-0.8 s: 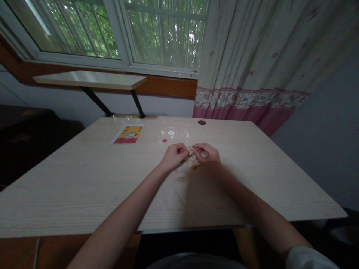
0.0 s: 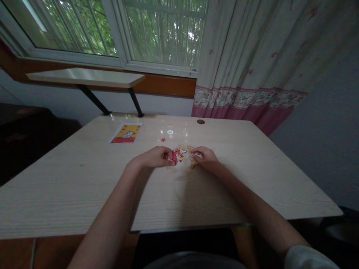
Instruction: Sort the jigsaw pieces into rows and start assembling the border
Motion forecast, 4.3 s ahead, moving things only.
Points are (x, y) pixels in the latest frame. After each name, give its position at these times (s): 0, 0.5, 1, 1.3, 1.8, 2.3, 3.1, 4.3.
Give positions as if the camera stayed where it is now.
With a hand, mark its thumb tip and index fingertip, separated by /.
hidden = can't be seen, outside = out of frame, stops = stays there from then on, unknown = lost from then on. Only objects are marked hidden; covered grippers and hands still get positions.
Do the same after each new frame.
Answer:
pile of colourful jigsaw pieces: (183, 156) (183, 156) (183, 156) (183, 156) (182, 157) (182, 156) (186, 159) (175, 159)
left hand: (175, 164)/(170, 163) (171, 172)/(170, 168) (184, 154)/(184, 151) (176, 152)/(180, 151) (175, 151)/(176, 148) (172, 147)/(173, 149) (185, 151)/(184, 149) (168, 159)/(168, 146)
right hand: (193, 156)/(191, 153) (191, 155)/(189, 154) (189, 153)/(188, 153) (191, 153)/(189, 154) (187, 159)/(187, 149) (193, 146)/(187, 141) (189, 147)/(186, 145) (175, 175)/(174, 148)

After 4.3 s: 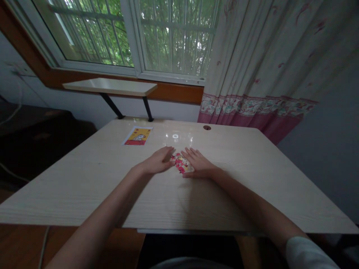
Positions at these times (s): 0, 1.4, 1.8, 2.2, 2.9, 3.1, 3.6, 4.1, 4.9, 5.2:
pile of colourful jigsaw pieces: (182, 163) (135, 164) (131, 167) (129, 170) (126, 166) stops
left hand: (176, 162)/(175, 150) (128, 173)/(124, 159) (135, 179)/(127, 157) (136, 179)/(132, 157) (158, 169)/(157, 150) (190, 166)/(186, 152) (195, 164)/(190, 150) unknown
right hand: (182, 178)/(181, 153) (140, 154)/(142, 149) (128, 163)/(131, 153) (123, 161)/(131, 150) (192, 154)/(187, 148) (202, 164)/(203, 149) (202, 167)/(204, 151) unknown

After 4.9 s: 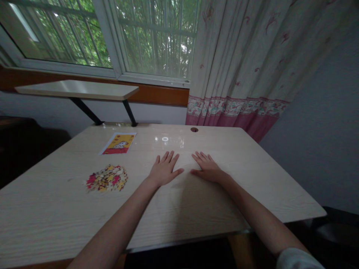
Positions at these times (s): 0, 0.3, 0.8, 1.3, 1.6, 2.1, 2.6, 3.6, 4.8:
pile of colourful jigsaw pieces: (107, 179) (107, 179) (107, 179) (107, 179) (107, 179) (107, 179) (107, 179) (107, 179) (117, 181)

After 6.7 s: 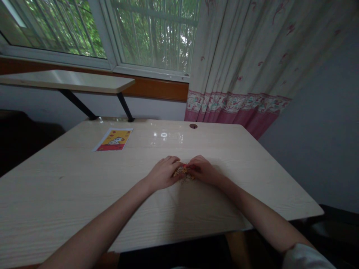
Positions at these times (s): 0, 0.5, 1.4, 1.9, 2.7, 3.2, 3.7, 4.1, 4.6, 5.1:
yellow patterned jigsaw piece: hidden hidden (185, 157) (185, 157) (187, 157) (186, 158) (185, 159) (187, 154) (169, 136) (162, 138)
left hand: (183, 175)/(185, 166) (183, 168)/(185, 167) (183, 159)/(183, 161) (182, 160)/(182, 161) (182, 159)/(183, 158) (181, 159)/(182, 158) (181, 159)/(182, 159) (167, 153)/(168, 153) (162, 154)/(164, 155) (163, 155)/(165, 156)
right hand: (188, 171)/(186, 169) (188, 163)/(186, 161) (188, 159)/(188, 158) (189, 158)/(188, 158) (191, 157)/(190, 158) (190, 158)/(189, 158) (189, 159)/(188, 159) (190, 154)/(190, 154) (172, 135)/(171, 135) (166, 137)/(166, 138)

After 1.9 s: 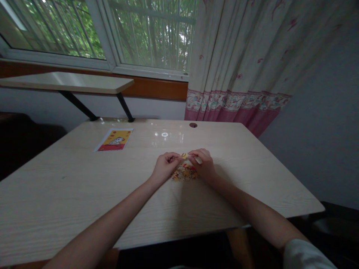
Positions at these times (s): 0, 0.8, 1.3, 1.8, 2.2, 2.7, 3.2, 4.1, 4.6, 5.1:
yellow patterned jigsaw piece: (184, 156) (186, 156) (185, 157) (185, 158) (186, 153) (169, 135) (162, 138) stops
left hand: (182, 159)/(181, 160) (182, 158)/(183, 157) (181, 158)/(181, 157) (181, 158)/(182, 158) (167, 152)/(168, 152) (162, 154)/(164, 155) (163, 155)/(165, 156) (164, 156)/(166, 157) (165, 157)/(166, 159) (171, 160)/(171, 163)
right hand: (188, 157)/(188, 157) (191, 156)/(190, 157) (189, 157)/(188, 157) (189, 158)/(188, 158) (190, 153)/(190, 153) (171, 134)/(171, 135) (166, 137)/(166, 137) (166, 137)/(163, 137) (167, 136)/(163, 137) (184, 150)/(181, 152)

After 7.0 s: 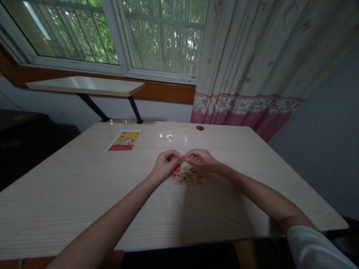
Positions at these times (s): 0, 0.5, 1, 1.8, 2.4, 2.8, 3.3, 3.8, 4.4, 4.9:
pink jigsaw piece: (183, 158) (184, 155) (195, 139) (196, 138) (190, 138) (173, 136) stops
left hand: (181, 158)/(181, 160) (180, 154)/(179, 156) (179, 156)/(179, 157) (176, 155)/(175, 157) (171, 145)/(171, 140) stops
right hand: (186, 161)/(185, 160) (188, 157)/(188, 155) (201, 141)/(200, 141) (202, 140)/(201, 139) (193, 139)/(193, 139) (176, 136)/(176, 136) (178, 136)/(173, 136) (173, 135)/(174, 135) stops

